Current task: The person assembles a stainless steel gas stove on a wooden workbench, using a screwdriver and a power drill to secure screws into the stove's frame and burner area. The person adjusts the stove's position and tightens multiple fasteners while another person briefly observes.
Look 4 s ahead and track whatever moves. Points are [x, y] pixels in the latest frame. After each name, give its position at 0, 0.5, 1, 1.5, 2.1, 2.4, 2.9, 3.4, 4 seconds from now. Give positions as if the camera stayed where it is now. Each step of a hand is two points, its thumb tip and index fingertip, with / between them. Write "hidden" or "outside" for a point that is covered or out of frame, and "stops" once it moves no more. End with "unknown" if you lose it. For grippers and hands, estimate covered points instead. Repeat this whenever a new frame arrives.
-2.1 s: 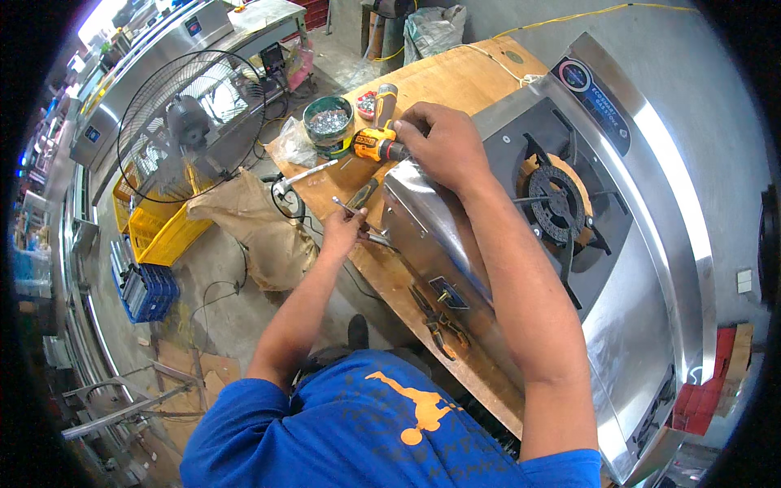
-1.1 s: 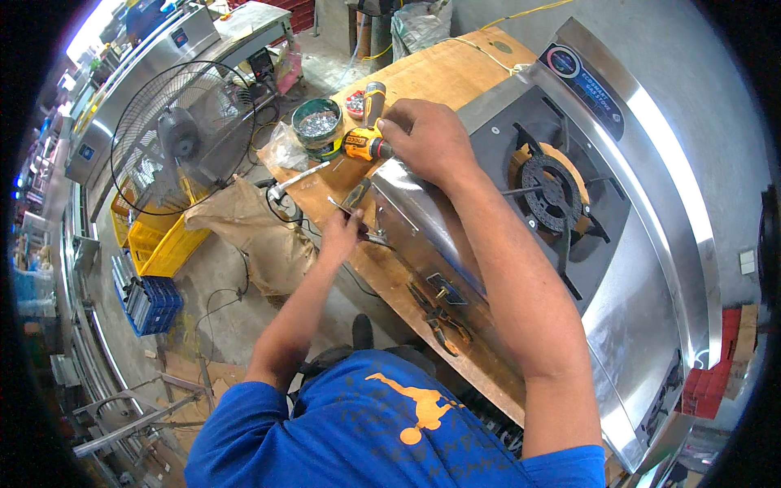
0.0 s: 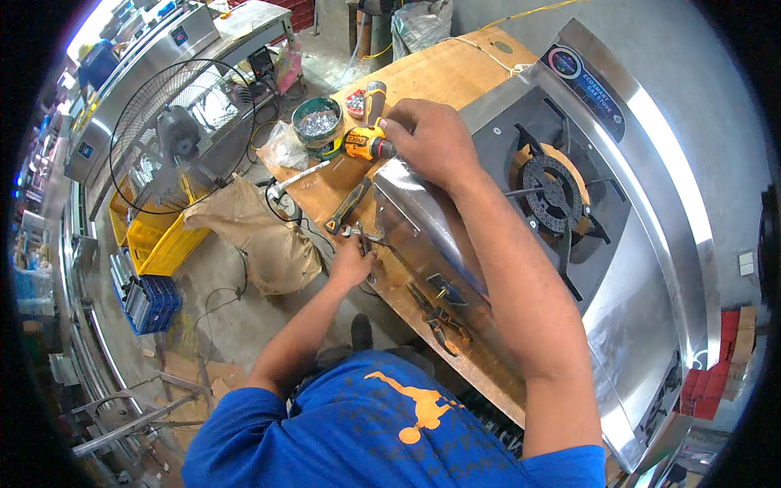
left hand: [373, 252]/[362, 241] [360, 237]/[352, 227] [376, 249]/[371, 239] [372, 249]/[368, 238] [373, 235]/[364, 224] [376, 231]/[370, 226] [380, 237]/[378, 242] [376, 235]/[372, 233] [379, 229]/[370, 227]

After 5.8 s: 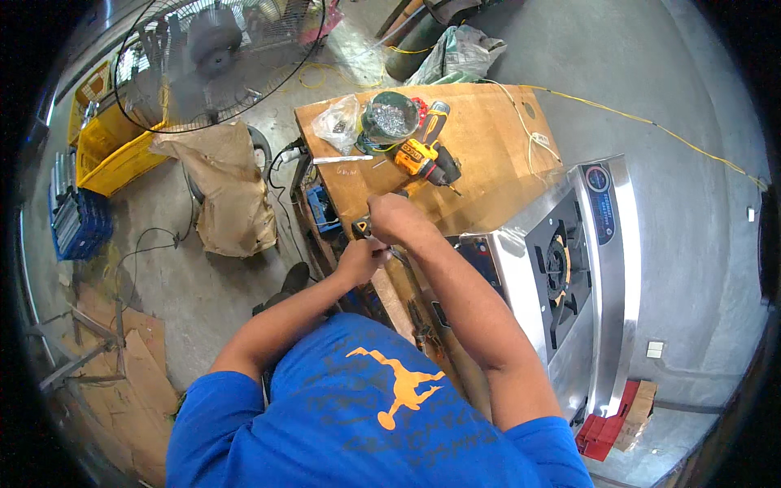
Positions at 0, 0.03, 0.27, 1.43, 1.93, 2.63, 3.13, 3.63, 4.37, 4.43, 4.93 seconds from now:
silver combination wrench: hidden hidden [390, 225] [404, 259] [410, 278] [400, 271] [389, 245] [359, 216] [378, 215] [385, 223] [419, 277]
left hand: [389, 256]/[386, 251] [390, 256]/[387, 252] [391, 250]/[390, 246] [397, 252]/[396, 260] [386, 256]/[382, 250] [395, 251]/[388, 246] [390, 239]/[388, 245] [367, 218]/[365, 221] [385, 228]/[380, 225] [386, 235]/[380, 232] [390, 258]/[396, 245]
right hand: [380, 222]/[378, 213] [381, 220]/[379, 213] [393, 218]/[394, 213] [403, 268]/[410, 261] [411, 291]/[415, 290] [401, 288]/[404, 282] [400, 276]/[402, 262] [383, 251]/[371, 252] [389, 251]/[377, 249] [389, 253]/[377, 250] [414, 268]/[422, 259]

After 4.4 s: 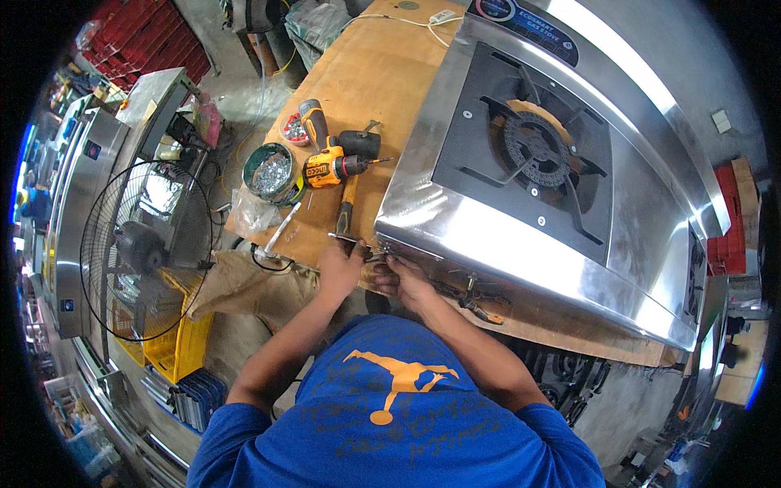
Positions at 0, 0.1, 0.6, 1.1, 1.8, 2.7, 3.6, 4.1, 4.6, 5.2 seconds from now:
silver combination wrench: [349, 240] [358, 243] [412, 271] [408, 273] [385, 293] [365, 293] [374, 289] stops
left hand: [362, 245]/[360, 244] [367, 252]/[362, 253] [386, 267]/[383, 251] [392, 256]/[393, 263] [387, 271]/[384, 268] [380, 256]/[375, 249] [384, 254]/[383, 261] [376, 261]/[373, 253] [379, 258]/[382, 256] [378, 252]/[384, 256]
right hand: [386, 257]/[378, 261] [385, 260]/[377, 263] [399, 270]/[405, 250] [418, 297]/[422, 288] [383, 313]/[390, 294] [365, 282]/[360, 285] [373, 278]/[368, 288] [377, 277]/[365, 286] [378, 281]/[374, 291] [375, 280]/[373, 291]

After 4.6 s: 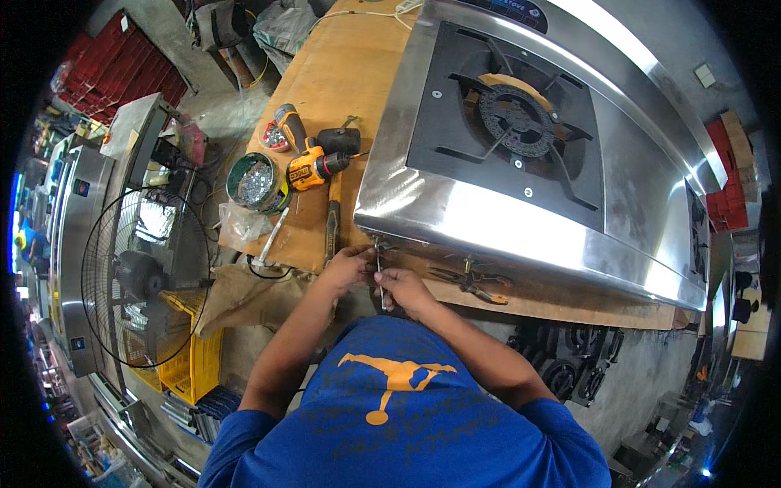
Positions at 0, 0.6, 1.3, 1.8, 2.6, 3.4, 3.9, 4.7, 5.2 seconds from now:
silver combination wrench: [381, 282] [376, 283] [370, 282] [368, 282] [368, 284] [372, 283] [369, 281] [360, 291] [368, 279]
right hand: [375, 275]/[373, 286] [372, 275]/[372, 286] [366, 273]/[366, 286] [364, 274]/[364, 287] [365, 274]/[358, 282] [368, 271]/[361, 281] [365, 276]/[363, 286] [366, 269]/[356, 277] [367, 263]/[359, 276]

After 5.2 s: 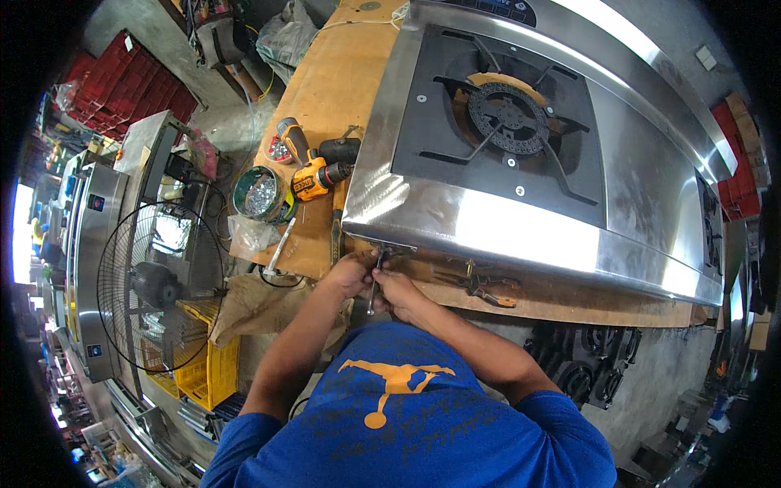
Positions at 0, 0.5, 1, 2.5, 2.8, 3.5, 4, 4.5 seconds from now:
silver combination wrench: [375, 285] [381, 289] [386, 279] [332, 243] [338, 249] hidden hidden [379, 273]
left hand: [376, 251]/[384, 258] [379, 250]/[383, 256] [379, 262]/[382, 264] [347, 236]/[346, 235] [350, 243]/[347, 244] [406, 276]/[389, 268] [385, 259]/[365, 256] [367, 260]/[372, 254]
right hand: [374, 269]/[366, 282] [380, 271]/[370, 285] [384, 288]/[390, 295] [420, 197]/[409, 180] [421, 200]/[410, 187] [426, 205]/[414, 191] stops

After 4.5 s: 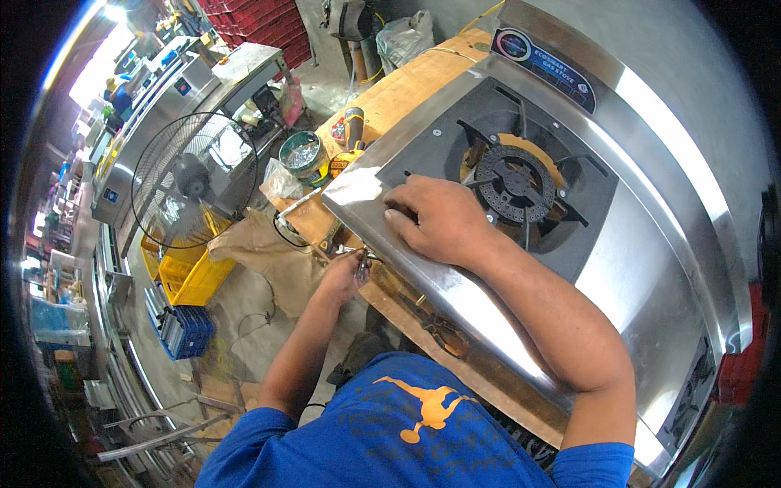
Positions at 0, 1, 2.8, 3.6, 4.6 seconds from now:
silver combination wrench: [361, 268] hidden [382, 287] [353, 269] [355, 259]
left hand: [358, 252]/[365, 250] [371, 254]/[381, 253] [377, 284]/[376, 269] [360, 267]/[359, 256] [358, 261]/[357, 250]

